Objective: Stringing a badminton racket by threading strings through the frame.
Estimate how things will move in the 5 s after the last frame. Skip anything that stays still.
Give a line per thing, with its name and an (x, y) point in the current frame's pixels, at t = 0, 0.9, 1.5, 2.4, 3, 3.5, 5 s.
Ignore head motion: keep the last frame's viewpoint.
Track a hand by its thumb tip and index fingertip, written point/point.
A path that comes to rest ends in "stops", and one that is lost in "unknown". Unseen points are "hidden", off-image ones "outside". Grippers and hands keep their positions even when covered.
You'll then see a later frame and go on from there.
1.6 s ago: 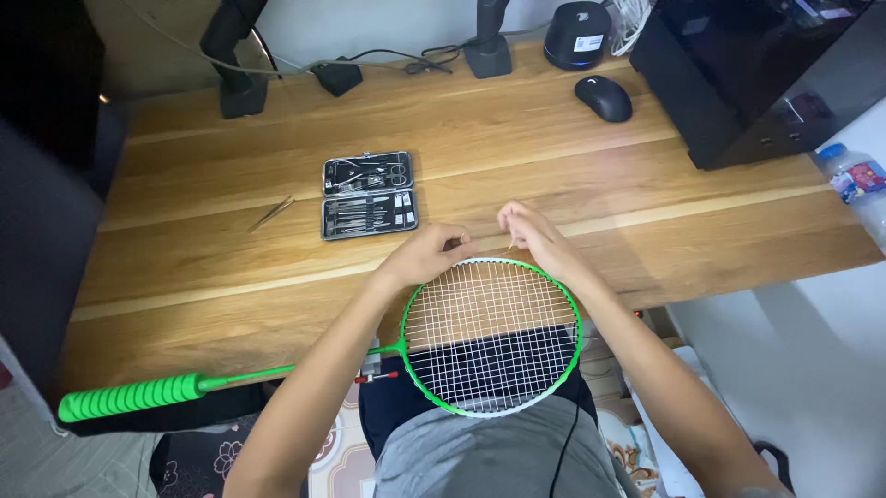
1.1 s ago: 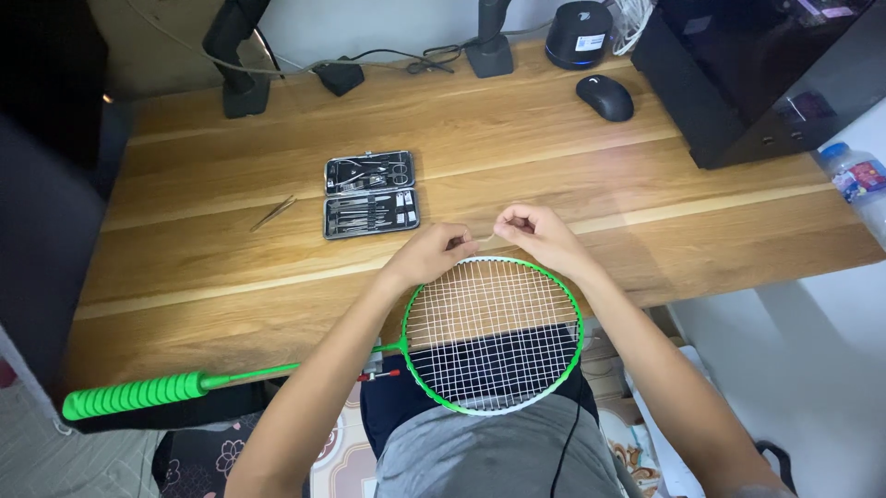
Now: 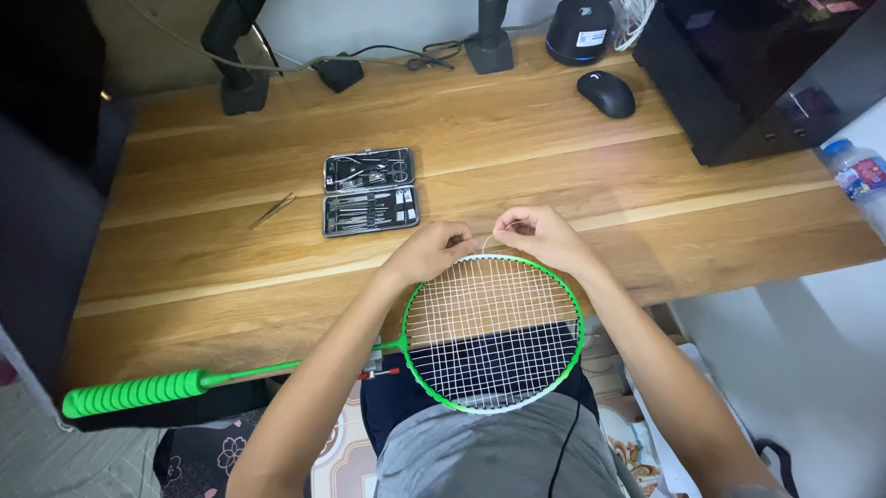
right hand: (497, 237)/(496, 238) (497, 242)/(498, 244) (491, 249)/(489, 250) (484, 271)/(479, 261) (482, 273)/(483, 266) (482, 292)/(481, 283) (498, 285)/(484, 278)

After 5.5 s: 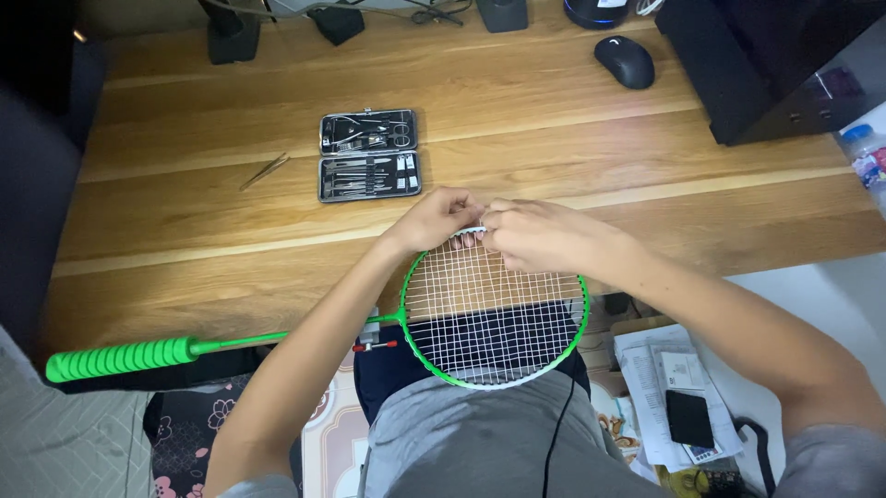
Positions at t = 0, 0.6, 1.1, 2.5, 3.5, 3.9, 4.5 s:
thin white racket string: (486, 221) (482, 232) (482, 241) (489, 211) stops
right hand: (510, 256)/(499, 245) (501, 252)/(489, 252) (495, 255)/(487, 247) (492, 254)/(502, 247) (492, 246)/(486, 240) (500, 256)/(488, 238) (500, 260)/(498, 259)

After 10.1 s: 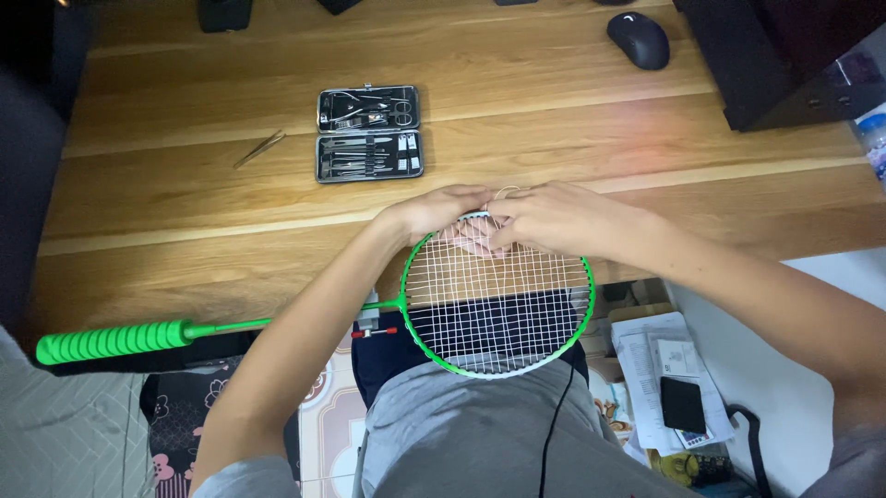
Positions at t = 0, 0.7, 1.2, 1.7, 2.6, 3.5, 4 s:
right hand: (521, 241)/(491, 252) (519, 240)/(503, 250) (511, 246)/(493, 249) (505, 253)/(501, 244) (507, 252)/(497, 239) stops

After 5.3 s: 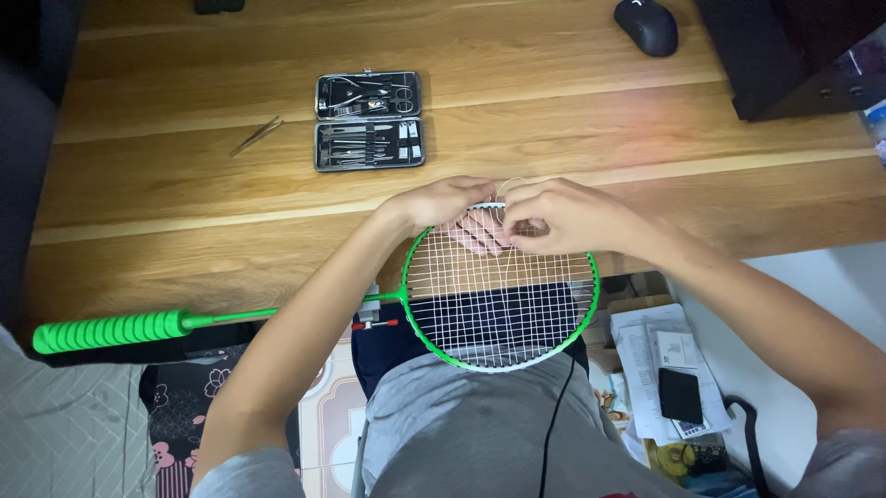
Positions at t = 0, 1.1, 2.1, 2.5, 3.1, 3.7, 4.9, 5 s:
left hand: (494, 184)/(513, 193) (493, 187)/(510, 193) (491, 187)/(508, 194) (491, 188)/(508, 190) (483, 186)/(499, 187) (483, 186)/(495, 199) (487, 185)/(506, 195) (487, 184)/(505, 195)
right hand: (517, 243)/(507, 241) (521, 248)/(511, 240) (504, 246)/(497, 238) (515, 250)/(497, 246) (506, 254)/(493, 245) (505, 254)/(509, 253) (503, 265)/(500, 254) (504, 266)/(494, 250)

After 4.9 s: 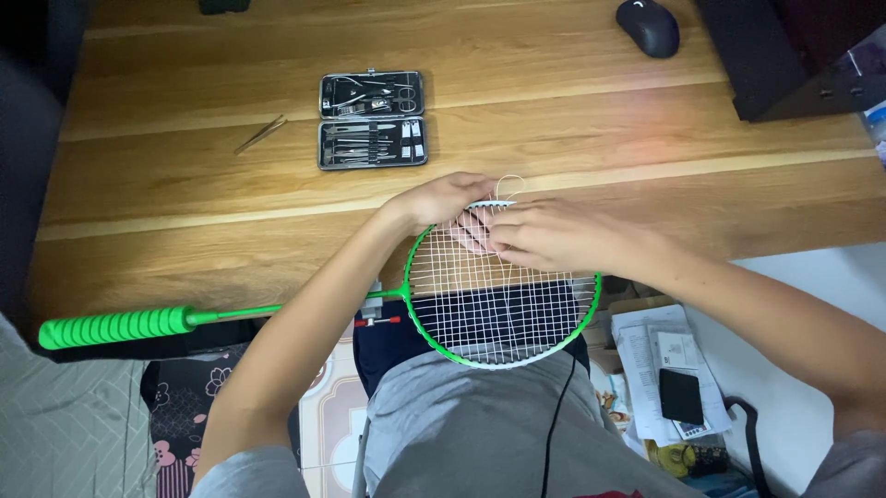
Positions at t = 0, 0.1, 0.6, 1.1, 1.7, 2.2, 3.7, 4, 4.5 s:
thin white racket string: (498, 194) (498, 194) (499, 196) (496, 222) (499, 207) (506, 253) (513, 236) (515, 236) (517, 228)
left hand: (489, 183)/(508, 192) (490, 181)/(507, 193) (492, 181)/(504, 206) (484, 243)/(482, 235) (490, 258)/(486, 252) (517, 323)/(509, 311) (482, 182)/(470, 181) (499, 181)/(495, 190) (491, 177)/(484, 184)
right hand: (505, 261)/(503, 251) (507, 262)/(497, 246) (500, 249)/(508, 248) (504, 249)/(493, 240) (508, 251)/(504, 243) (526, 303)/(516, 290) (547, 263)/(537, 248) (544, 264)/(538, 257) (555, 247)/(546, 239)

